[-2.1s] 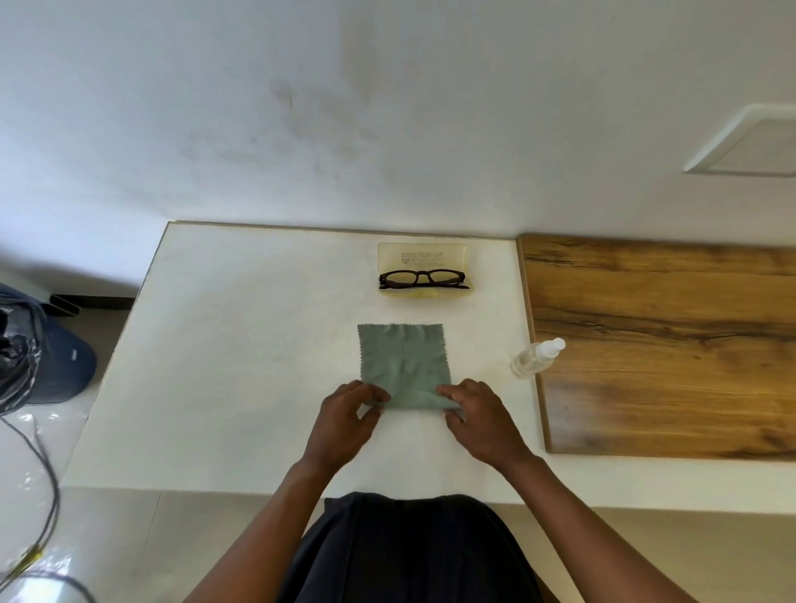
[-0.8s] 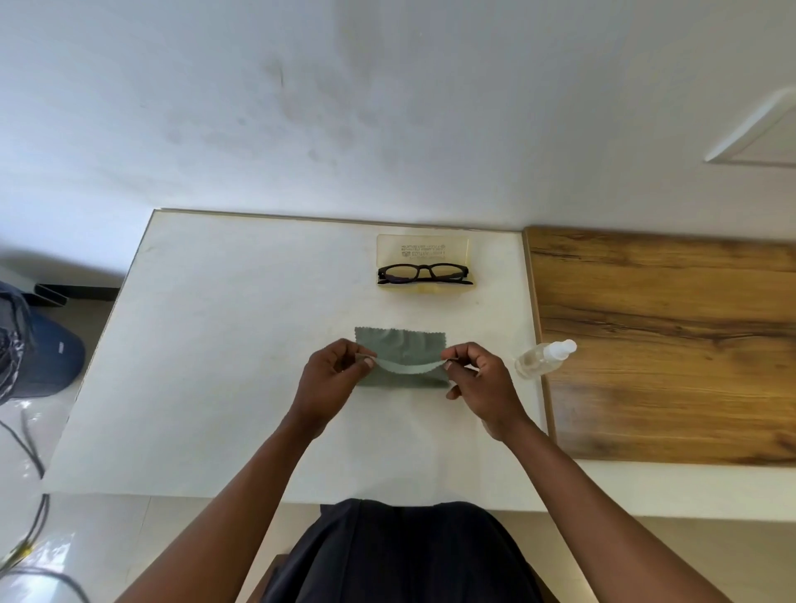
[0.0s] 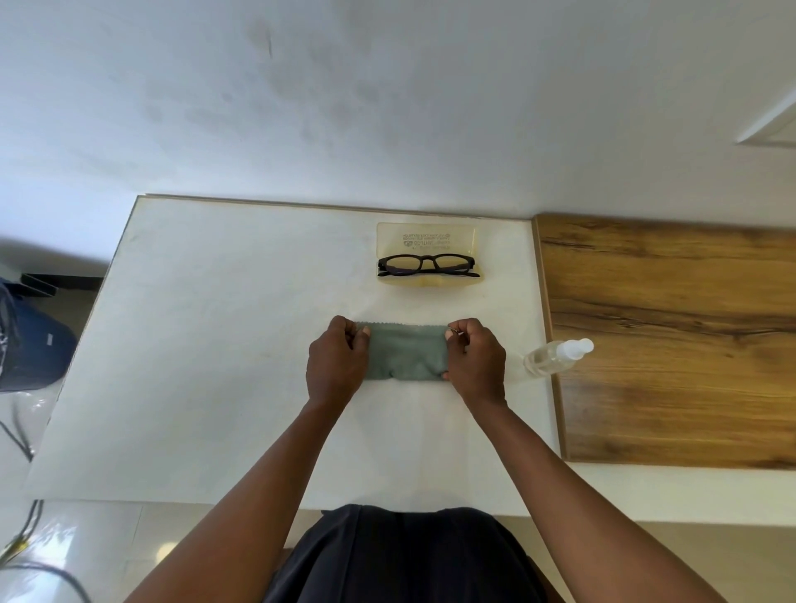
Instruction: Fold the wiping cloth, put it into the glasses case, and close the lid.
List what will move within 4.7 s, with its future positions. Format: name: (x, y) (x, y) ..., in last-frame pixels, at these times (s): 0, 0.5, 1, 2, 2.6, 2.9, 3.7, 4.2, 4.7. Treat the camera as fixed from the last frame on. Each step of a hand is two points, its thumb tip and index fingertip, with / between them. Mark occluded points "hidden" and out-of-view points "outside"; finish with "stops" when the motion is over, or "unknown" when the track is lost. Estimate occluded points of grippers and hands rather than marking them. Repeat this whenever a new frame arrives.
left hand: (359, 326)/(354, 336) (360, 322)/(350, 332) (371, 365)/(368, 335) (342, 385)/(359, 389) (360, 370)/(368, 363) (358, 353)/(368, 347) (355, 341)/(355, 347) (353, 345)/(350, 344) (341, 369)/(365, 371)
right hand: (455, 330)/(452, 328) (455, 329)/(459, 326) (441, 372)/(434, 341) (454, 399)/(446, 393) (448, 367)/(441, 368) (445, 354)/(439, 348) (446, 351)/(447, 350) (454, 345)/(458, 348) (460, 366)/(443, 376)

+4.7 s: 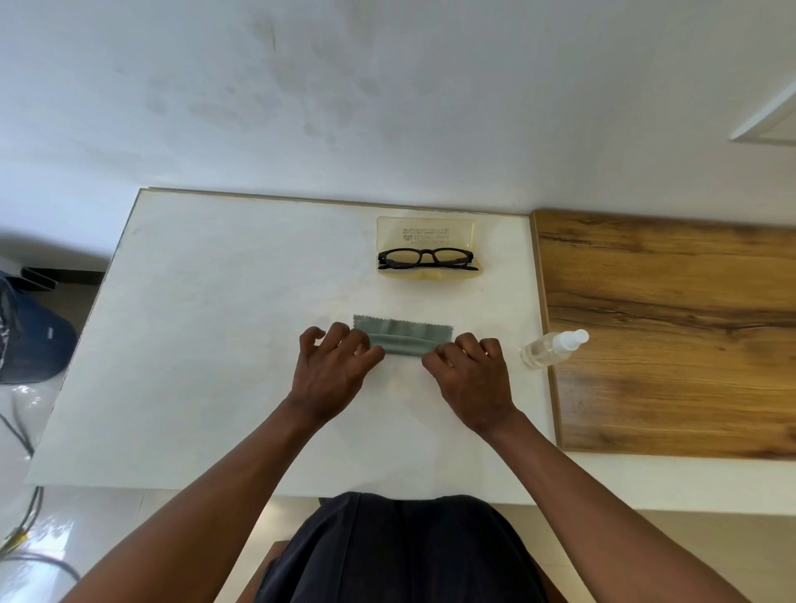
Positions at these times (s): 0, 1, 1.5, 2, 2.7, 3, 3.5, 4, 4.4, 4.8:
green wiping cloth: (403, 337) (406, 331) (407, 332) (404, 333) (415, 333) (421, 333) (422, 334) (417, 335) (416, 326) (418, 304)
left hand: (341, 361)/(365, 362) (366, 317)/(363, 321) (372, 322)/(355, 324) (374, 318)/(360, 317) (423, 318)/(395, 290) (376, 319)/(370, 308) (420, 322)/(400, 342) (406, 320)/(396, 338) (403, 306)/(396, 319) (404, 290)/(397, 300)
right hand: (458, 358)/(442, 368) (445, 328)/(443, 328) (448, 329)/(452, 323) (413, 375)/(408, 335) (416, 307)/(415, 314) (433, 323)/(440, 315) (432, 328)/(444, 319) (431, 329)/(440, 321) (431, 306)/(434, 319) (431, 299)/(436, 294)

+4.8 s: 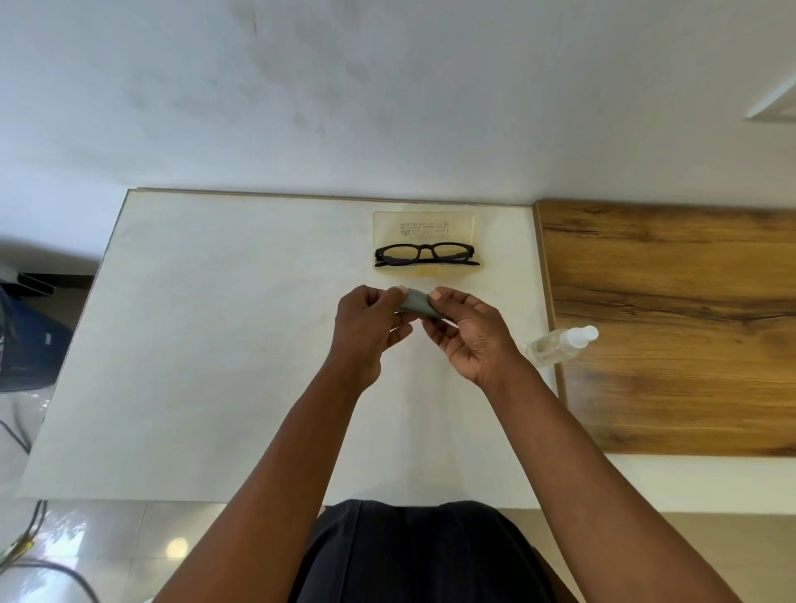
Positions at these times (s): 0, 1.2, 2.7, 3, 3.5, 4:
green wiping cloth: (417, 302) (426, 245) (424, 264) stops
translucent yellow glasses case: (425, 245) (425, 245) (424, 256) (425, 260) (424, 268) (422, 271)
left hand: (402, 288)/(394, 298) (407, 242)/(401, 235) (371, 263)/(372, 253) (374, 268)/(371, 262) (376, 276)/(374, 264) (367, 286)/(378, 250)
right hand: (430, 297)/(436, 291) (443, 240)/(447, 231) (459, 218)/(451, 209) (465, 227)/(459, 213) (468, 279)/(460, 259) (449, 297)/(446, 260)

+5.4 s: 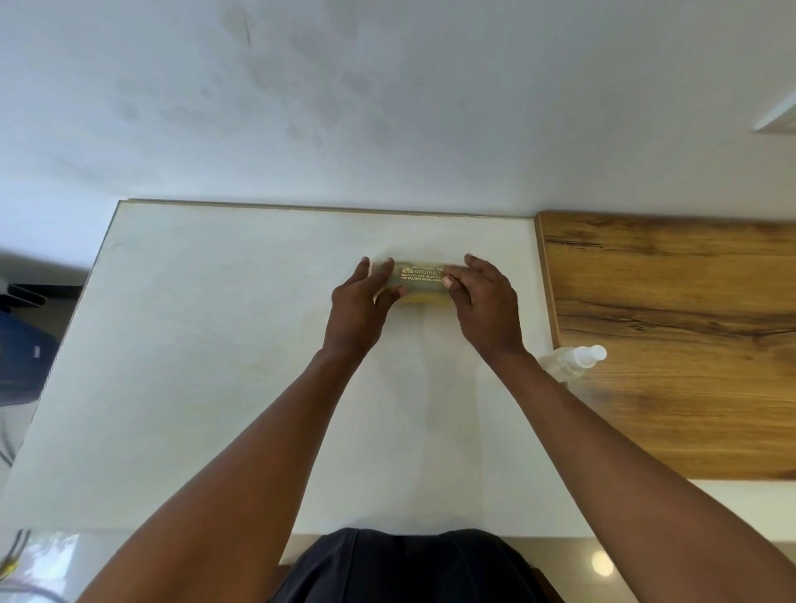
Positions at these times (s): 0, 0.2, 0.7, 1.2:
green wiping cloth: (424, 280) (426, 287) (423, 332) (419, 352)
translucent yellow glasses case: (424, 280) (427, 284) (423, 330) (418, 349)
black-framed glasses: hidden (427, 280) (423, 326) (418, 345)
left hand: (400, 289)/(388, 261) (392, 287)/(376, 266) (386, 339)/(358, 318) (380, 357)/(352, 334)
right hand: (448, 281)/(450, 266) (452, 280)/(477, 267) (462, 327)/(483, 307) (459, 347)/(480, 327)

